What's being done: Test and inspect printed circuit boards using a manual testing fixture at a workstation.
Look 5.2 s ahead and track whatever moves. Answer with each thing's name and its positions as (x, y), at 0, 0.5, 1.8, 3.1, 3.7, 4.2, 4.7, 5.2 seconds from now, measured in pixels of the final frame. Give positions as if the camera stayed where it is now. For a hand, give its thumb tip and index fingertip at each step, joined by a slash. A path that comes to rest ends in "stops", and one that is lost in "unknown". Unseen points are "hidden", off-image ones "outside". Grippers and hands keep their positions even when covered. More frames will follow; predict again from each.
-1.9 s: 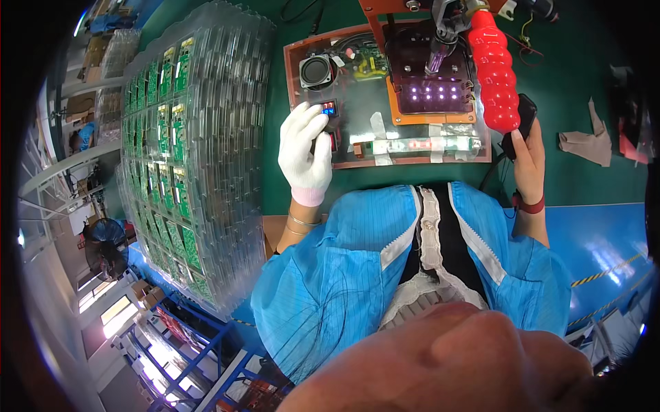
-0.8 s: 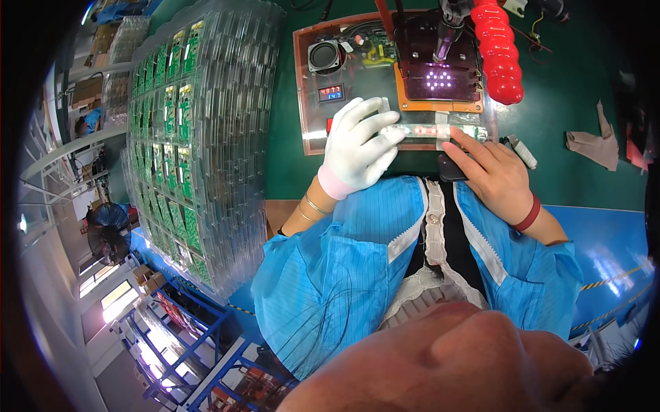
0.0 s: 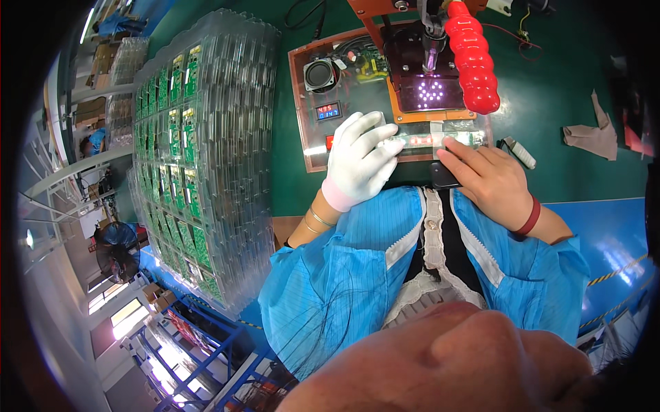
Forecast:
black corded handheld device: (444, 174) (465, 173) (441, 175) stops
left hand: (389, 158)/(399, 144) (391, 155)/(400, 141) (381, 159)/(384, 145) stops

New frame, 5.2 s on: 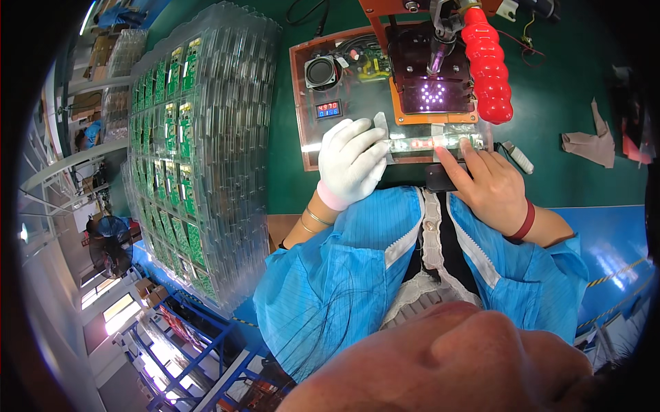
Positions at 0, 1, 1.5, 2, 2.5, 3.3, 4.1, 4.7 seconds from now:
black corded handheld device: (439, 178) (481, 164) (482, 162) (485, 164) (483, 163) (468, 161) (476, 165) (523, 145)
right hand: (464, 175)/(438, 145) (498, 140)/(449, 147) (493, 133)/(449, 152) (496, 135)/(469, 169) (492, 132)/(468, 166) (473, 152)/(446, 141) (481, 149)/(452, 159) (520, 148)/(506, 119)

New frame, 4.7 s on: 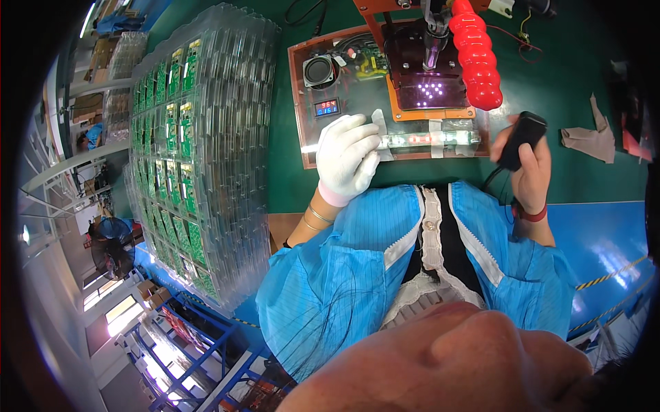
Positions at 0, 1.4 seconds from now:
black corded handheld device: (522, 140) (544, 113)
left hand: (379, 152)/(377, 138) (330, 140)/(308, 101)
right hand: (518, 143)/(504, 115) (526, 109)/(529, 86)

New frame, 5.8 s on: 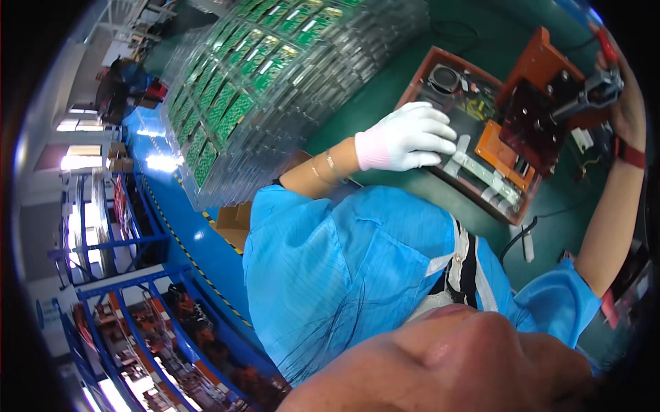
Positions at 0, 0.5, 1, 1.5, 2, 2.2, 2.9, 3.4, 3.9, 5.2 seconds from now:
green LED circuit board: hidden hidden hidden outside (503, 158) (509, 162) (512, 163) (512, 165) (513, 164) (511, 156)
left hand: (435, 162)/(451, 152) outside outside outside (475, 152)/(492, 145) (485, 161)/(499, 150) (485, 170)/(502, 150) (483, 187)/(502, 150) (490, 168)/(511, 152) (437, 137)/(446, 123)

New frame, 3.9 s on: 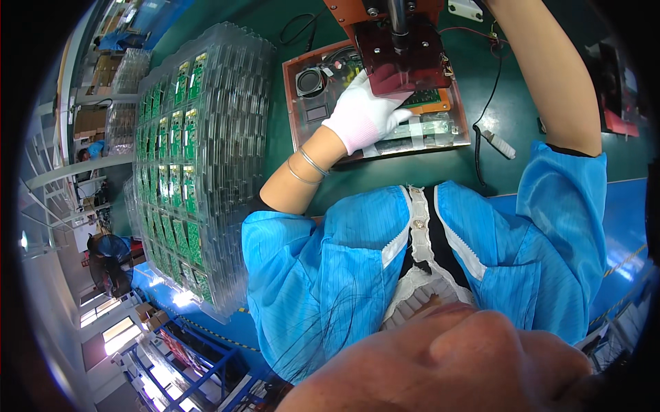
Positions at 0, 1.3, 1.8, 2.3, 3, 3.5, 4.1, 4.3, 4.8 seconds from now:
black corded handheld device: hidden hidden (533, 69) (481, 121) (502, 110) stops
left hand: (407, 116)/(413, 86) (340, 134)/(341, 115) (322, 132)/(308, 105) (313, 132)/(302, 109) (310, 138)/(305, 117) stops

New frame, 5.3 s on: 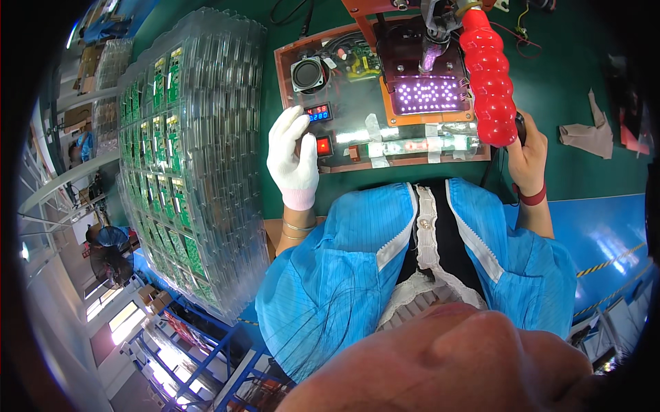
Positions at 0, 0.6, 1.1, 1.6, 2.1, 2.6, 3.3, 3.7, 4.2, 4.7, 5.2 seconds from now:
black corded handheld device: (520, 129) (520, 129) (515, 135) (520, 122) (525, 111) (522, 111) (518, 130) (519, 128) (526, 111) stops
right hand: (505, 124)/(501, 106) (505, 124)/(501, 106) (502, 137)/(494, 119) (527, 111)/(512, 92) (515, 123)/(517, 87) (511, 123)/(513, 85) (506, 129)/(501, 107) (508, 124)/(502, 101) (519, 116)/(522, 86) stops

